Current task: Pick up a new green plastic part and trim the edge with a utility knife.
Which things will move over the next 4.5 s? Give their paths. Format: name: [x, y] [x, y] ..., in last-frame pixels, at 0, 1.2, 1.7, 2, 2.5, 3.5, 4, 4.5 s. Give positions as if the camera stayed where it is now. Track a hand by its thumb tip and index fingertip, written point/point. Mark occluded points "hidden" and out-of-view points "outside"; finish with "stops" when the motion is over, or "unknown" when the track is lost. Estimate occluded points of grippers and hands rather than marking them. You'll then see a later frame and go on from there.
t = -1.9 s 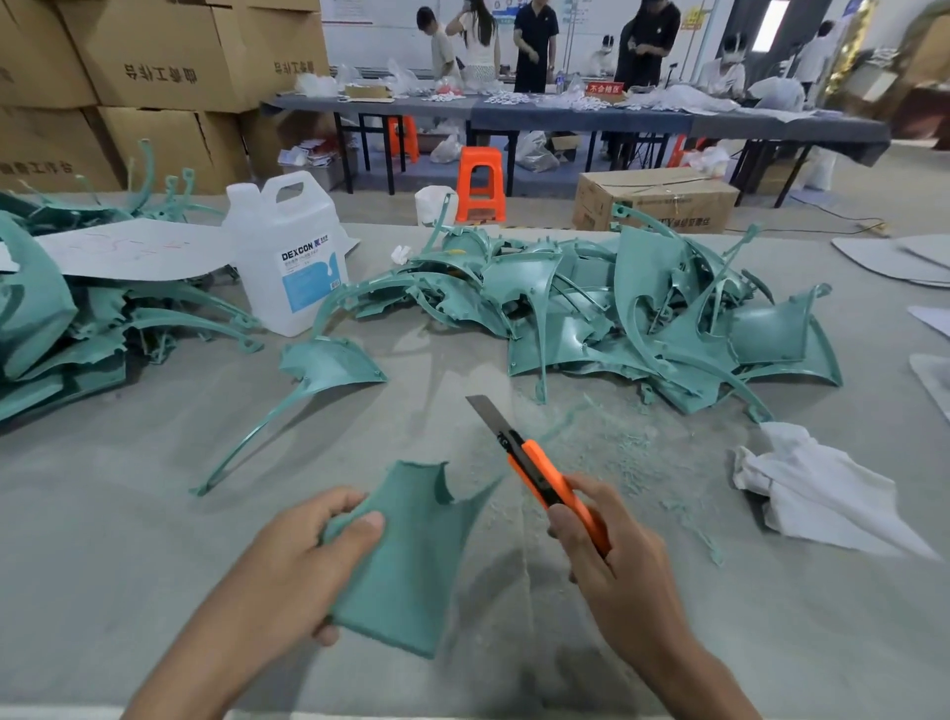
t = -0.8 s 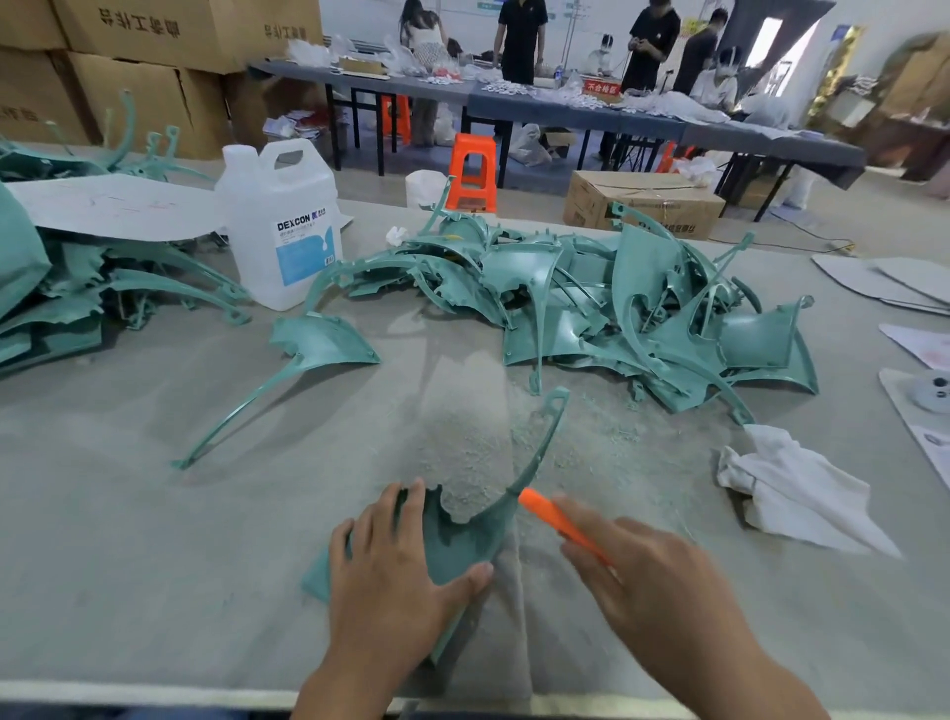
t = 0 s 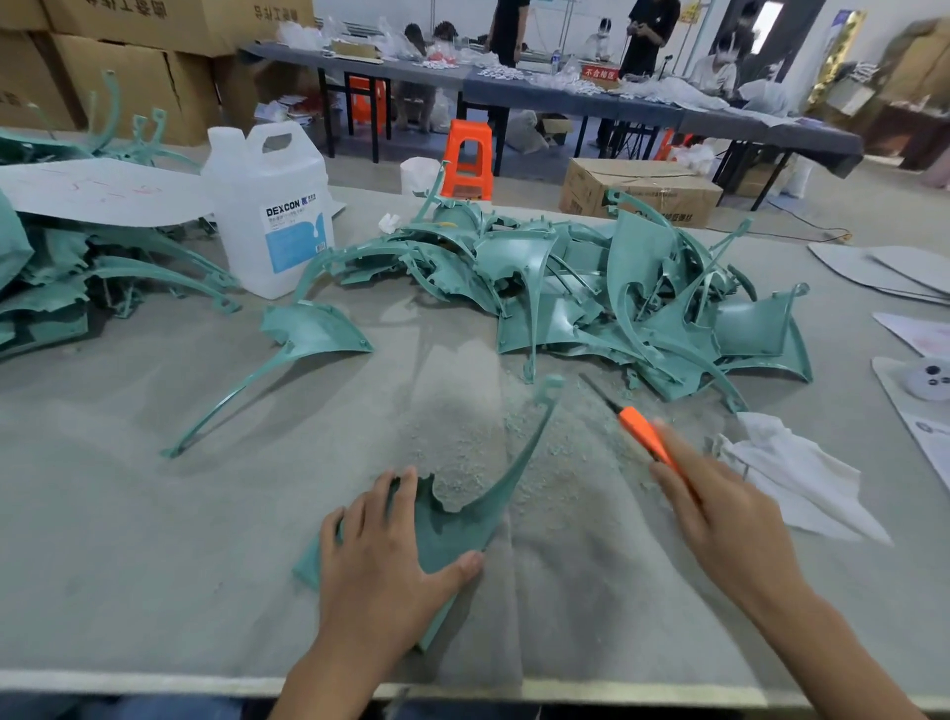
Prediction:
green plastic part with curved arm: [438, 537] [443, 537] [440, 540] [435, 539] [338, 510] [312, 414] [306, 427] [291, 436]
orange utility knife: [643, 430] [681, 435] [575, 410] [597, 414] [585, 441] [553, 467] [558, 465] [552, 470]
left hand: [479, 550]/[410, 459] [478, 552]/[410, 453] [478, 553]/[411, 456] [472, 550]/[406, 453] [482, 446]/[468, 421] [445, 441]/[457, 436] [446, 444]/[459, 435] [433, 458]/[445, 449]
right hand: [656, 470]/[656, 420] [648, 466]/[659, 483] [522, 447]/[544, 449] [549, 454]/[569, 454] [577, 467]/[577, 486] [554, 484]/[558, 453] [558, 483]/[565, 454] [557, 485]/[558, 459]

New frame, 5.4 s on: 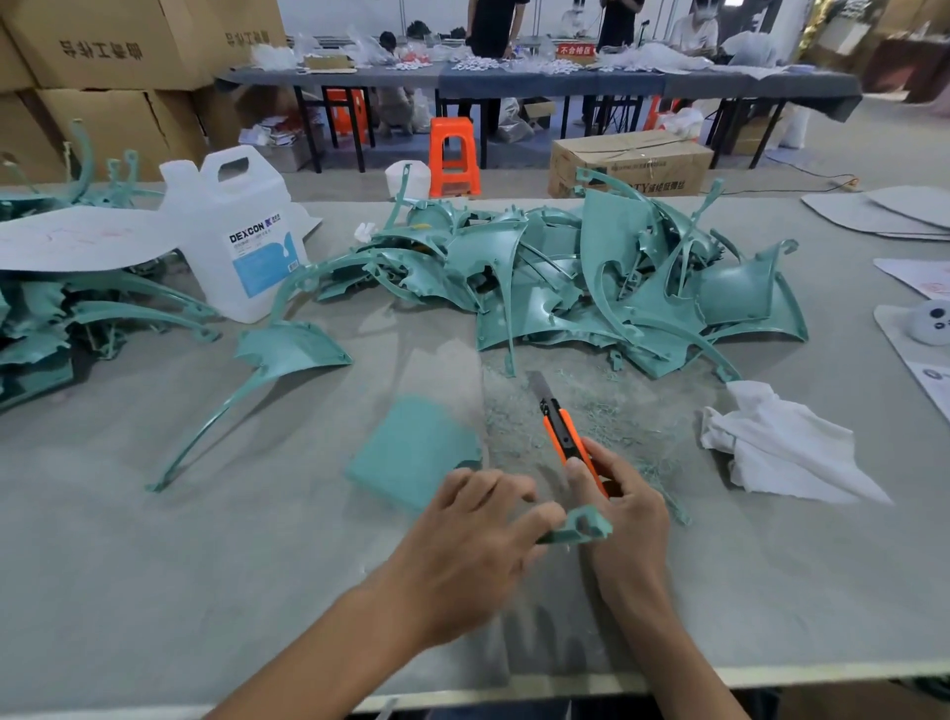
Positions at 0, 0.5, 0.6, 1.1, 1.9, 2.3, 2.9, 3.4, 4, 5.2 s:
green plastic part with curved arm: [423, 457] [465, 435] [461, 430] [464, 430] [462, 431] [460, 432] [456, 430] [454, 431] [452, 435] [445, 438]
orange utility knife: [567, 441] [551, 453] [543, 473] [534, 501] [547, 501] [542, 503] [547, 500] [559, 492] [566, 498] [580, 472]
left hand: [538, 541]/[551, 517] [473, 534]/[433, 432] [476, 528]/[434, 433] [482, 510]/[441, 440] [480, 515]/[450, 434] [482, 517]/[451, 436] [484, 518]/[450, 439] [477, 515]/[446, 439] [477, 510]/[444, 448] [438, 544]/[434, 444]
right hand: [573, 460]/[577, 440] [553, 478]/[555, 448] [547, 505]/[544, 471] [543, 528]/[533, 493] [552, 533]/[546, 480] [545, 533]/[544, 480] [549, 527]/[548, 475] [562, 524]/[561, 474] [578, 526]/[568, 477] [590, 498]/[586, 459]

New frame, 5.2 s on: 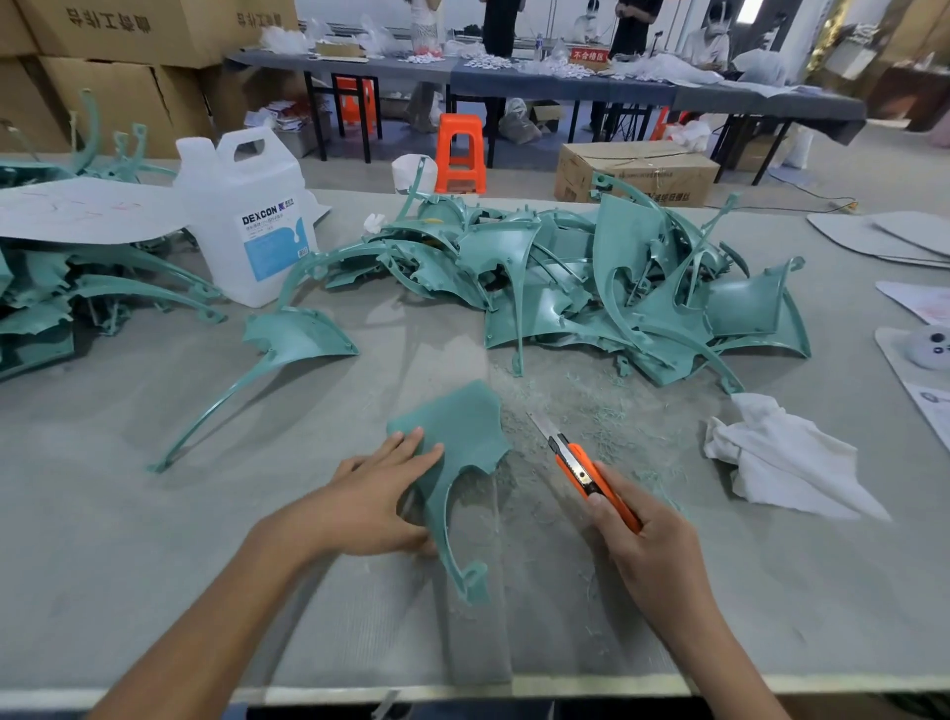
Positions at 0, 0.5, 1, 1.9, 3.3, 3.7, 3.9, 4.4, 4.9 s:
green plastic part with curved arm: [453, 435] [456, 436] [480, 454] [483, 412] [484, 409] [497, 475] [483, 472] [477, 436] [472, 416]
orange utility knife: [586, 475] [590, 475] [588, 482] [556, 506] [553, 486] [603, 454] [606, 463] [568, 495] [564, 486]
left hand: [442, 540]/[441, 440] [451, 514]/[432, 456] [392, 503]/[426, 483] [471, 460]/[455, 446] [461, 450]/[454, 448] [484, 494]/[454, 485] [467, 487]/[450, 460] [491, 458]/[455, 411] [476, 436]/[457, 406]
right hand: [595, 502]/[593, 463] [595, 503]/[596, 462] [591, 511]/[592, 465] [573, 538]/[564, 519] [560, 518]/[577, 495] [605, 499]/[609, 485] [606, 501]/[608, 489] [578, 532]/[581, 516] [572, 524]/[574, 505]

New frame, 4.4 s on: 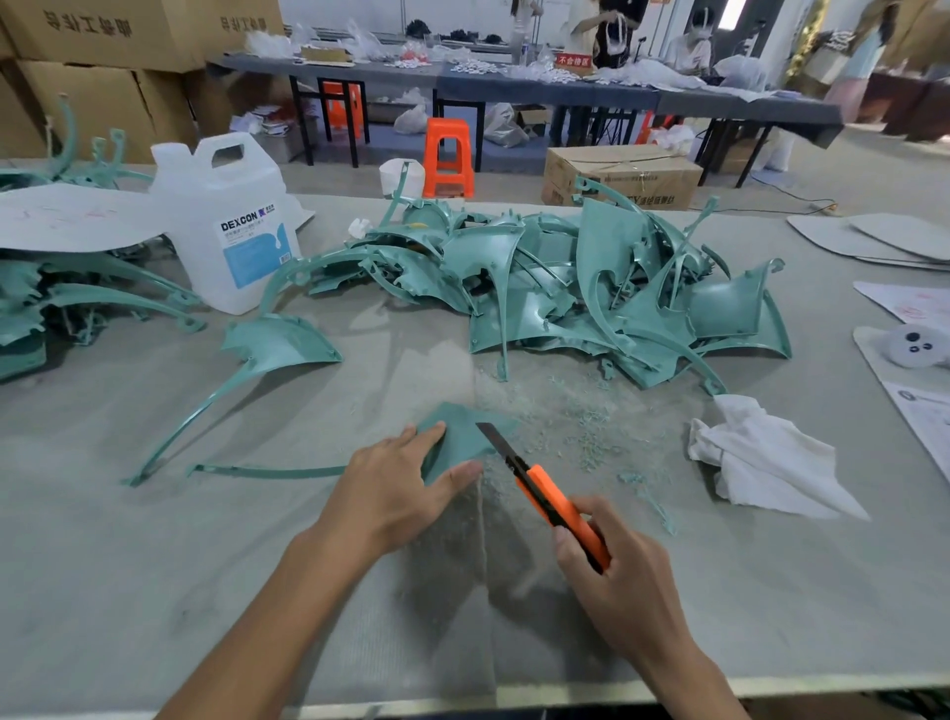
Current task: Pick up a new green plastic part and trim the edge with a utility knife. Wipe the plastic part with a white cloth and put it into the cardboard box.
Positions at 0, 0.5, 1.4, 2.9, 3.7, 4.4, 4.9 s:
green plastic part with curved arm: [460, 442] [456, 422] [428, 463] [412, 478] [411, 461] [427, 473] [434, 527]
orange utility knife: [552, 500] [548, 490] [566, 477] [599, 482] [633, 515] stops
white cloth: [770, 460] [770, 460] [770, 460] [770, 460] [673, 420] [492, 392] [474, 476]
left hand: [474, 465]/[439, 417] [458, 443]/[441, 412] [474, 513]/[411, 432] [342, 470]/[338, 475] [351, 418]/[356, 414] [396, 417]/[443, 396] [383, 402]/[374, 387]
right hand: [562, 538]/[565, 521] [556, 530]/[558, 510] [567, 513]/[566, 503] [602, 499]/[615, 507] [663, 426]/[660, 410] [475, 401]/[485, 355] [472, 452]/[438, 420]

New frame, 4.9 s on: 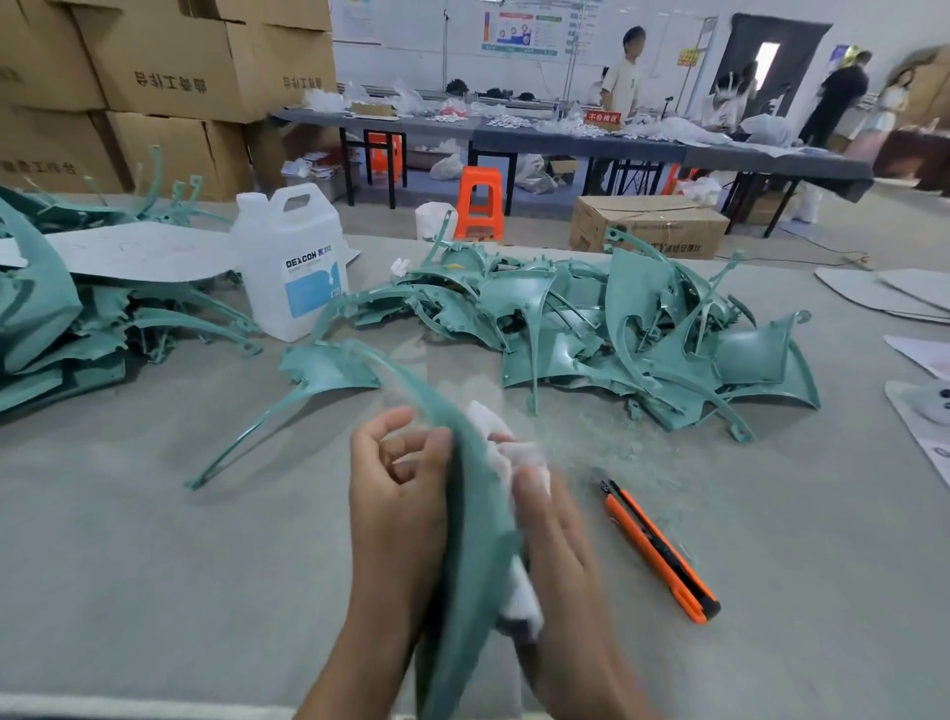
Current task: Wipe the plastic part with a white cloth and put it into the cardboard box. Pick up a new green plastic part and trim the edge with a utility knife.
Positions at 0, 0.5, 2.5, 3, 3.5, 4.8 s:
green plastic part with curved arm: [475, 542] [433, 476] hidden hidden hidden hidden
white cloth: [512, 497] [483, 442] [771, 486] stops
left hand: [434, 425]/[427, 411] [446, 466]/[521, 488] unknown
right hand: [515, 472]/[484, 443] [453, 482]/[449, 432] unknown

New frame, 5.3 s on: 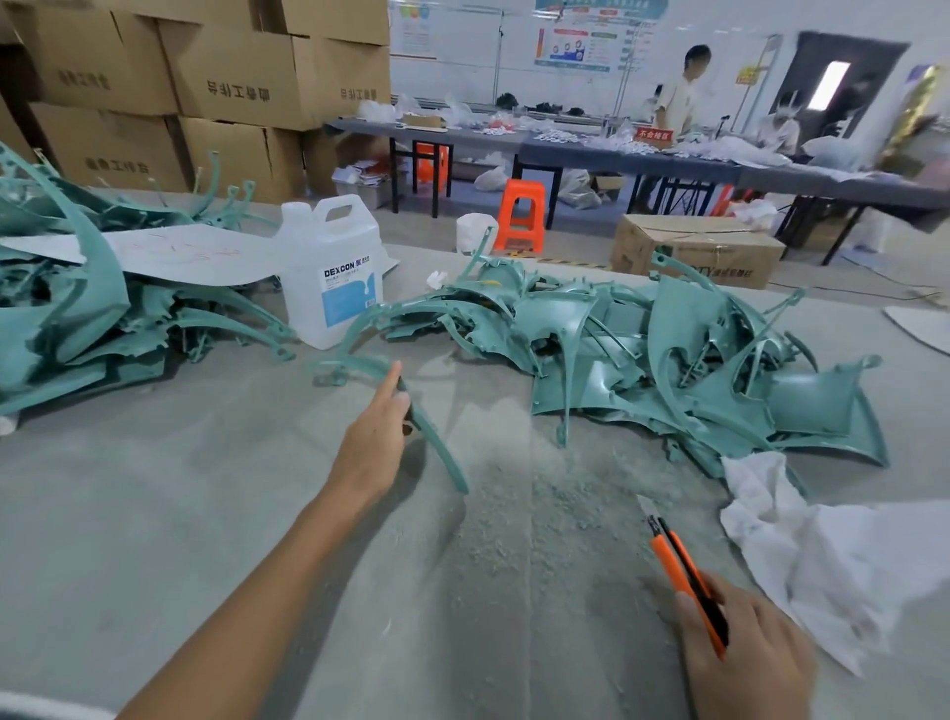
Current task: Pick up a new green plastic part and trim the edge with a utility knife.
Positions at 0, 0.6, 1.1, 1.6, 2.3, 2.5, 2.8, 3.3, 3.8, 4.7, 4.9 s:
orange utility knife: [686, 579] [701, 580] [662, 599] [573, 645] [526, 564] [545, 503] [592, 484] [475, 533] [472, 548] [498, 428] [498, 422]
green plastic part with curved arm: [416, 416] [465, 448] [505, 532] [491, 521] [467, 510] [444, 510] [431, 507] [430, 540] [420, 570] [407, 545] [415, 546]
left hand: [405, 386]/[400, 353] [445, 487]/[452, 461] [449, 588]/[477, 530] [443, 571]/[459, 519] [450, 532]/[453, 533] [427, 530]/[423, 560] [434, 532]/[423, 549] [442, 557]/[423, 588] [430, 590]/[398, 644] [418, 575]/[415, 562] [421, 572]/[419, 564]
right hand: [684, 595]/[697, 596] [681, 602]/[701, 570] [629, 624]/[672, 597] [576, 694]/[585, 623] [534, 589]/[533, 554] [556, 517]/[547, 499] [594, 509]/[589, 504] [490, 578]/[467, 527] [493, 567]/[478, 551] [502, 432]/[499, 440] [499, 427]/[504, 441]

